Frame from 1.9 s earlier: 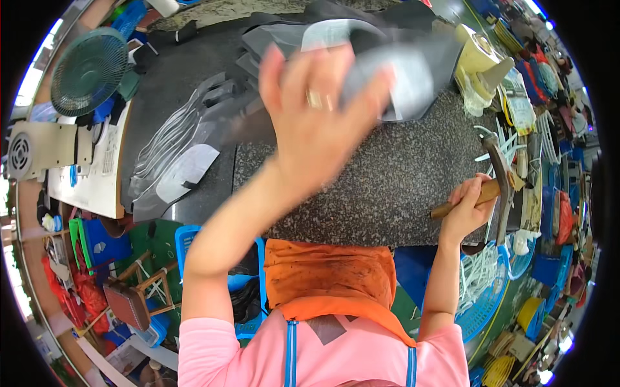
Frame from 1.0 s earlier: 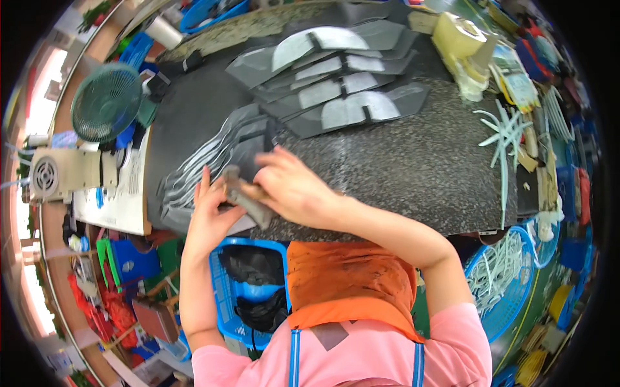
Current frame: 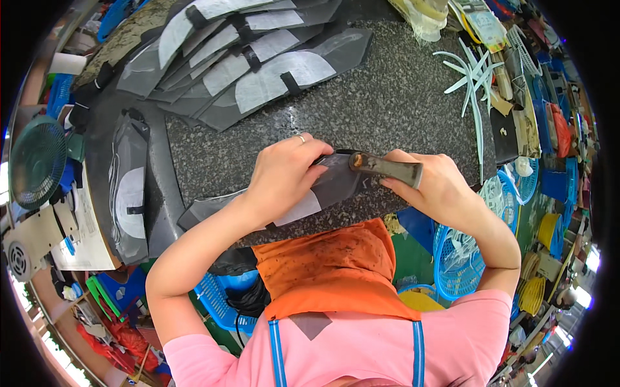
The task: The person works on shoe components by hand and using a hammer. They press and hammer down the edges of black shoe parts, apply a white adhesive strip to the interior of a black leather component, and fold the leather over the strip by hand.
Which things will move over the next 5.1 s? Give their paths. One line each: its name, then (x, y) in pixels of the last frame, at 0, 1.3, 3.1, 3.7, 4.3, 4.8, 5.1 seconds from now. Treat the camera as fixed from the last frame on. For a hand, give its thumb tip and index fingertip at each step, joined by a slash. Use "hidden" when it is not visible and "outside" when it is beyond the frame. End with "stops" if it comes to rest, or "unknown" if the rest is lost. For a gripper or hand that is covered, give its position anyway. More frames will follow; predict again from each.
hammer with wooden handle: (380, 167) (394, 140) (328, 180) (292, 218) (274, 218) (463, 122) (445, 106)
black leather shoe piece with white patch: (286, 198) (325, 188) (306, 186) (280, 198) (295, 194) (312, 174) (178, 21)
left hand: (321, 172)/(323, 156) (327, 160)/(330, 147) (275, 190)/(276, 188) (246, 219)/(245, 212) (248, 228)/(244, 221) (331, 177)/(335, 123) (215, 72)/(180, 24)
right hand: (390, 183)/(394, 169) (396, 154)/(399, 142) (338, 189)/(346, 174) (298, 215)/(309, 198) (274, 221)/(294, 202) (441, 106)/(441, 104) (427, 100)/(425, 93)

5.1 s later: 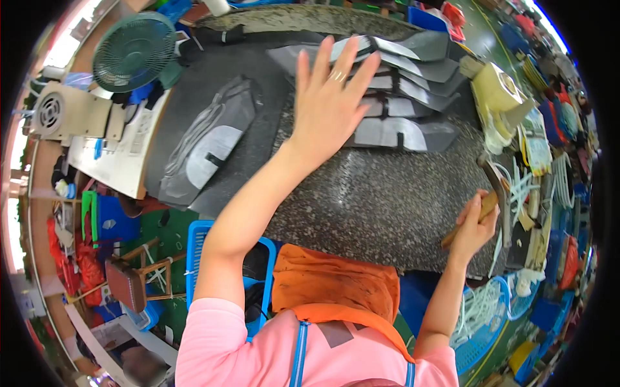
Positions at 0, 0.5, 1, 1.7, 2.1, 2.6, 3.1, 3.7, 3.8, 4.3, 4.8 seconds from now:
hammer with wooden handle: (487, 203) (356, 195) (263, 191) (363, 217) (427, 240) (418, 228) (395, 235) (428, 225) (428, 225) (427, 225) (403, 227)
black leather shoe piece with white patch: (211, 155) (223, 171) (244, 206) (300, 243) (347, 227) (351, 232) (351, 241) (383, 236) (385, 234) (391, 232) (393, 233)
left hand: (352, 100)/(359, 52) (235, 169)/(231, 146) (255, 208)/(254, 187) (266, 196)/(267, 179) (384, 212)/(392, 207) (371, 220)/(384, 213) (359, 229)/(361, 226) (381, 219)/(393, 212) (378, 220)/(389, 210) (368, 217)/(380, 210) (360, 223)/(365, 221)
right hand: (477, 195)/(477, 190) (353, 209)/(358, 189) (276, 203)/(277, 178) (362, 232)/(372, 220) (431, 247)/(442, 238) (420, 237)/(433, 232) (405, 238)/(417, 231) (432, 227)/(444, 224) (426, 232)/(437, 228) (424, 228)/(432, 222) (404, 227)/(416, 227)

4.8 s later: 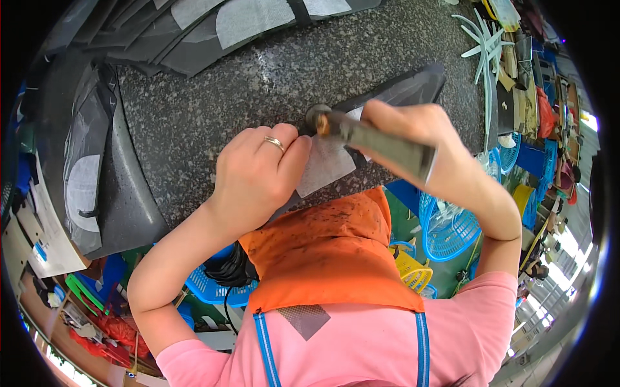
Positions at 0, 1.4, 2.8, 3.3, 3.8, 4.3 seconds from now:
hammer with wooden handle: (360, 137) (298, 197) (332, 101) (278, 146) (293, 91) (310, 52)
black leather shoe piece with white patch: (347, 147) (327, 155) hidden hidden hidden hidden
black leather shoe piece with white patch: (85, 193) (85, 193) (109, 212) (176, 265) (240, 290) (267, 273)
left hand: (294, 153)/(299, 148) (233, 199)/(232, 194) (123, 183)/(99, 179) (250, 231)/(238, 228) (223, 316)/(206, 315) (241, 244)/(223, 227)
right hand: (362, 137)/(379, 131) (288, 195)/(318, 176) (326, 117)/(330, 97) (281, 150)/(282, 130) (316, 87)/(321, 77) (302, 109)/(265, 75)

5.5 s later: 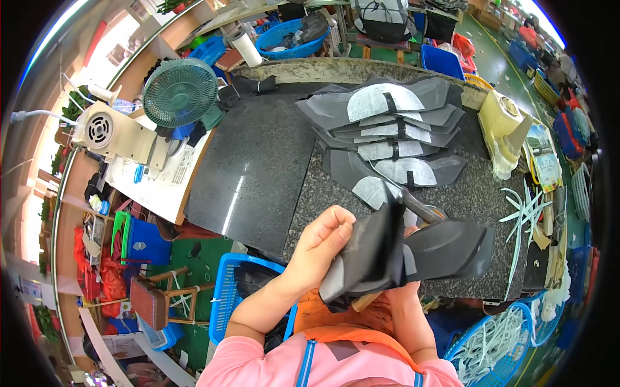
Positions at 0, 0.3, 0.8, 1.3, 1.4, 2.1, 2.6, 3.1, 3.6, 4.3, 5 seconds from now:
hammer with wooden handle: (418, 210) (426, 206) (448, 210) (437, 233) (438, 230) (466, 223) (478, 254) (463, 263) (464, 282) (441, 275) (417, 274)
black leather shoe piece with white patch: (354, 259) (334, 252) (227, 178) (262, 189) stops
black leather shoe piece with white patch: hidden (377, 257) (404, 273) (384, 298) (347, 279) (217, 255) (248, 224) stops
black leather shoe piece with white patch: (421, 256) (421, 252) (407, 262) (393, 271) (390, 274) (399, 276) (381, 288) (354, 273) (362, 275) (353, 266) (359, 278)
left hand: (348, 227)/(355, 228) (315, 222)/(320, 216) (221, 158)/(218, 150) (382, 275)/(389, 266) (362, 265)/(365, 264) (221, 217)/(225, 222) (378, 280)/(370, 270) (402, 278)/(406, 254) (407, 270)/(402, 261) (392, 270)/(402, 262) (379, 273)/(380, 270)
right hand: (402, 240)/(388, 231) (417, 233)/(404, 240) (449, 235)/(438, 241) (427, 247)/(424, 237) (420, 242)/(422, 233) (465, 239)/(452, 237) (476, 256)/(458, 256) (439, 271)/(445, 264) (450, 293)/(461, 274) (442, 282)/(446, 270) (415, 276)/(427, 271)

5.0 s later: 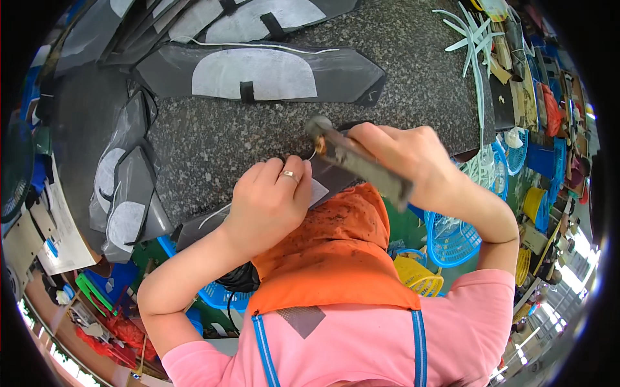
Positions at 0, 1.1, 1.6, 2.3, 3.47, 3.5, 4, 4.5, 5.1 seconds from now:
hammer with wooden handle: (354, 160) (407, 120) (384, 143) (342, 172) (268, 179) (267, 173) (307, 203) (309, 201) (485, 113)
black leather shoe piece with white patch: (276, 198) (341, 151) (341, 155) (328, 161) (314, 156) (315, 156) (316, 149) (316, 151) (286, 100)
left hand: (299, 176)/(298, 172) (331, 132)/(334, 124) (316, 143)/(327, 125) (279, 167)/(283, 156) (241, 194)/(238, 184) (241, 195)/(239, 183) (234, 194)/(237, 179) (224, 189)/(228, 173) (283, 137)/(289, 67)
right hand: (352, 164)/(366, 149) (403, 136)/(401, 117) (387, 141)/(394, 127) (344, 164)/(349, 149) (276, 181)/(288, 160) (272, 181)/(287, 159) (311, 208)/(331, 192) (318, 203)/(326, 187) (469, 85)/(477, 71)

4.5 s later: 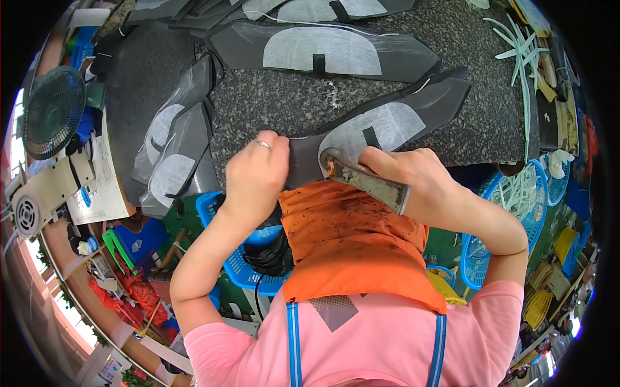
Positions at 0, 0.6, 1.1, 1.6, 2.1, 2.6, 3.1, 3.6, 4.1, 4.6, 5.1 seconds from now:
hammer with wooden handle: (358, 179) (528, 118) (519, 98) (445, 135) (418, 120) (414, 136) (450, 108) (439, 114) (414, 129) (386, 122) (345, 151)
black leather shoe piece with white patch: (322, 51) (322, 51) (321, 61) (328, 158) (329, 158) (340, 159) (372, 140) (387, 130) (383, 134) (378, 137) (368, 136)
black leather shoe piece with white patch: (370, 134) (351, 71) outside outside outside outside outside outside outside hidden hidden
left hand: (276, 157)/(283, 141) (344, 105)/(355, 42) (386, 67)/(385, 51) (380, 121)/(379, 102) (366, 129)/(374, 114) (361, 132)/(367, 125) (380, 122)/(393, 109) (379, 111)/(384, 105) (347, 124)/(354, 112) (317, 137)/(321, 128) (291, 154)/(293, 146)
right hand: (367, 182)/(376, 168) (514, 87)/(521, 76) (497, 80)/(495, 65) (457, 143)/(454, 114) (429, 129)/(446, 122) (425, 134)/(438, 123) (454, 123)/(464, 111) (446, 121)/(456, 114) (418, 132)/(431, 122) (388, 134)/(402, 122) (349, 144)/(373, 132)

